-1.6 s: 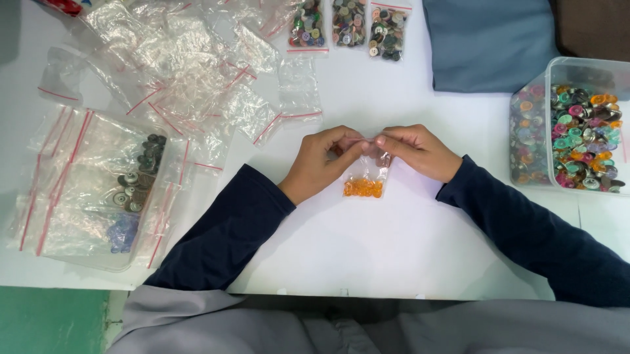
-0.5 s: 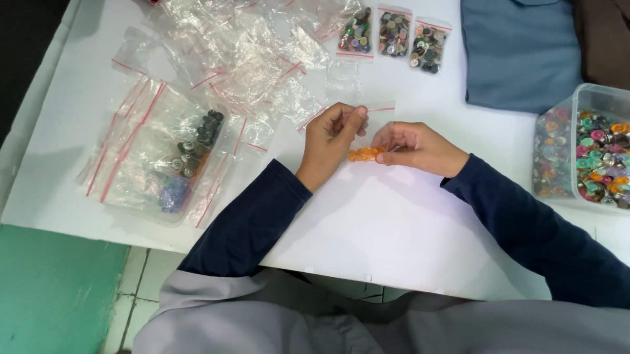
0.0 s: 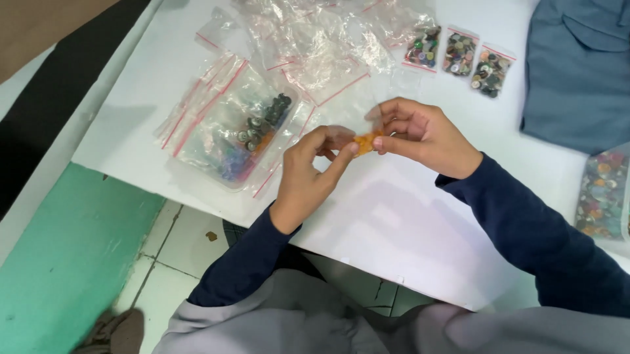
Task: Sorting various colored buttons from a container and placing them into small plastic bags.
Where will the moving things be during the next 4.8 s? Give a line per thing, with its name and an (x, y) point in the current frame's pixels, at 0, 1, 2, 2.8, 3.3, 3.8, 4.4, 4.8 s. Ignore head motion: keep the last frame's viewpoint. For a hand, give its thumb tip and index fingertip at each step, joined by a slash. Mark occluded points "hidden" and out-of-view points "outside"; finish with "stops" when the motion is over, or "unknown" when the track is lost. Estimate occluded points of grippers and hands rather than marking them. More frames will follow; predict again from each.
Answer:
small zip bag of orange buttons: (366, 132) (221, 156) (234, 154) hidden hidden hidden (225, 162) (225, 162)
left hand: (359, 146)/(352, 136) (223, 172)/(213, 165) (225, 168)/(228, 176) (236, 159)/(235, 162) (235, 160)/(239, 166) (234, 160)/(238, 169) (310, 203)/(304, 198) (340, 185)/(334, 172)
right hand: (375, 145)/(369, 122) (243, 160)/(235, 158) (269, 143)/(260, 139) (266, 135)/(268, 131) (264, 132)/(268, 131) (265, 134)/(268, 130) (306, 172)/(298, 159) (344, 198)/(337, 175)

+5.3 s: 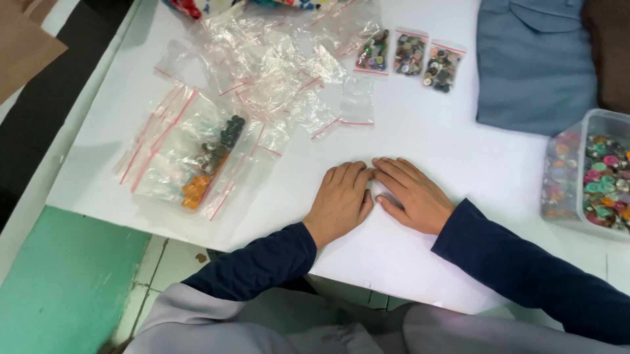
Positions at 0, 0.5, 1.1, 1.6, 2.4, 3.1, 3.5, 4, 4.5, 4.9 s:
teal button: hidden hidden hidden hidden hidden (484, 166) (494, 159) stops
left hand: (369, 191)/(370, 175) (465, 190)/(473, 175) (561, 218)/(624, 162) (573, 200)/(586, 175) (603, 177)/(609, 168) (478, 148)/(476, 140) (475, 156)/(477, 148) (475, 157)/(480, 148) (584, 167)/(604, 146) (579, 167)/(580, 177)
right hand: (377, 200)/(371, 173) (472, 202)/(483, 173) (626, 221)/outside (595, 188)/(613, 163) (595, 185)/(601, 182) (498, 165)/(494, 156) (499, 157)/(500, 150) (498, 160)/(500, 148) (624, 150)/outside (604, 190)/(608, 187)

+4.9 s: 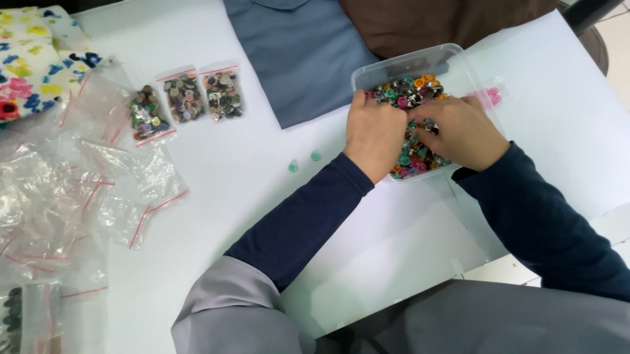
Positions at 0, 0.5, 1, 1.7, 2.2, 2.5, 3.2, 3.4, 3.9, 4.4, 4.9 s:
teal button: hidden hidden hidden (251, 170) (247, 181) (245, 186) (239, 185) (240, 186) (241, 186) (241, 187) hidden
teal button: hidden hidden hidden (286, 160) (267, 180) stops
left hand: (383, 124)/(387, 133) (383, 125)/(384, 136) (407, 118)/(388, 130) (253, 174)/(258, 158) (245, 191)/(246, 168) (246, 191)/(246, 172) (246, 192)/(241, 178) (246, 191)/(241, 179) (244, 191)/(236, 182) (244, 192)/(236, 184) (264, 184)/(260, 174)
right hand: (415, 130)/(417, 125) (407, 137)/(411, 128) (407, 131)/(413, 122) (290, 164)/(282, 154) (271, 183)/(259, 168) (272, 184)/(264, 165) (286, 178)/(282, 159) (289, 176)/(285, 162) (298, 169)/(293, 158) (317, 165)/(308, 160) (294, 174)/(292, 163)

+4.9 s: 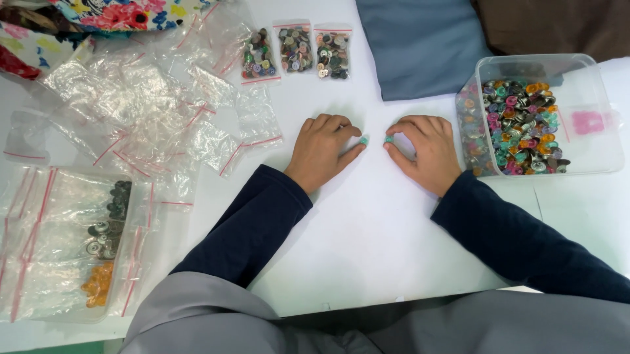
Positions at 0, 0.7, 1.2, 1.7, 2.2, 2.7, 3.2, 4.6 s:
left hand: (359, 146)/(357, 136) (363, 143)/(360, 134) (336, 145)/(342, 126) (335, 138)/(342, 121) (346, 137)/(353, 124) (518, 112)/(533, 97) (485, 130)/(488, 135) (417, 122)/(435, 104)
right hand: (388, 144)/(389, 133) (386, 143)/(388, 129) (416, 140)/(407, 130) (414, 137)/(409, 126) (408, 145)/(407, 128) (577, 95)/(584, 48) (507, 152)/(514, 132) (516, 133)/(507, 119)

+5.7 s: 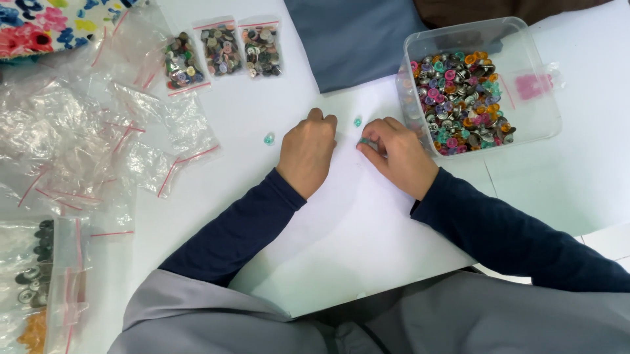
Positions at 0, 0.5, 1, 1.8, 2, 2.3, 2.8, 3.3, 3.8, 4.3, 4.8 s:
teal button: (366, 142) (359, 133) (362, 127) (367, 128) (368, 129) (370, 130) hidden hidden hidden hidden hidden
teal button: hidden hidden hidden hidden hidden hidden hidden (434, 91) (282, 122) (275, 152) (270, 155)
teal button: hidden hidden hidden hidden hidden hidden hidden hidden (354, 119) (302, 149) (302, 149)
left hand: (324, 142)/(324, 135) (327, 143)/(328, 129) (330, 139)/(334, 126) (377, 136)/(392, 125) (423, 111)/(450, 101) (434, 107)/(431, 122) (425, 110)/(432, 117) (429, 101)/(443, 86) (278, 129)/(281, 117) (268, 156)/(273, 149) (269, 155)/(272, 137)
right hand: (362, 146)/(365, 137) (360, 136)/(347, 114) (359, 128)/(347, 115) (418, 131)/(414, 80) (455, 118)/(455, 105) (430, 139)/(450, 133) (442, 123)/(445, 121) (465, 84)/(450, 75) (352, 125)/(343, 119) (309, 150)/(302, 147) (304, 152)/(297, 146)

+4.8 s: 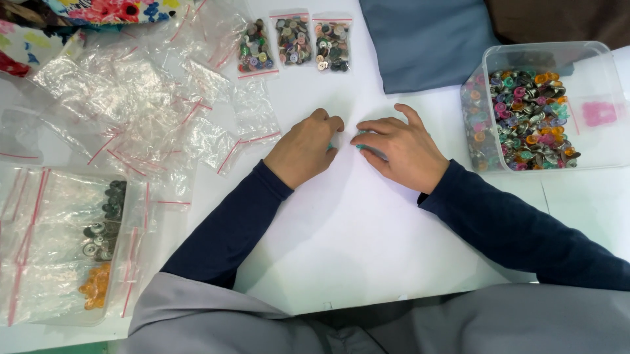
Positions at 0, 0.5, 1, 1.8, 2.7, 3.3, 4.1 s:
teal button: (330, 148) (343, 141) (334, 143) (337, 140) (337, 140) hidden hidden
teal button: hidden hidden hidden hidden hidden (496, 105) (305, 145)
teal button: hidden hidden hidden hidden hidden (528, 103) (318, 140)
left hand: (330, 148)/(335, 132) (339, 146)/(342, 135) (339, 146)/(342, 126) (522, 134)/(525, 128) (483, 107)/(488, 114) (487, 110)/(492, 102) (302, 150)/(300, 142)
right hand: (364, 150)/(358, 143) (372, 149)/(363, 141) (373, 145)/(367, 129) (521, 133)/(538, 125) (507, 142)/(502, 134) (540, 100)/(528, 96) (322, 137)/(321, 137)

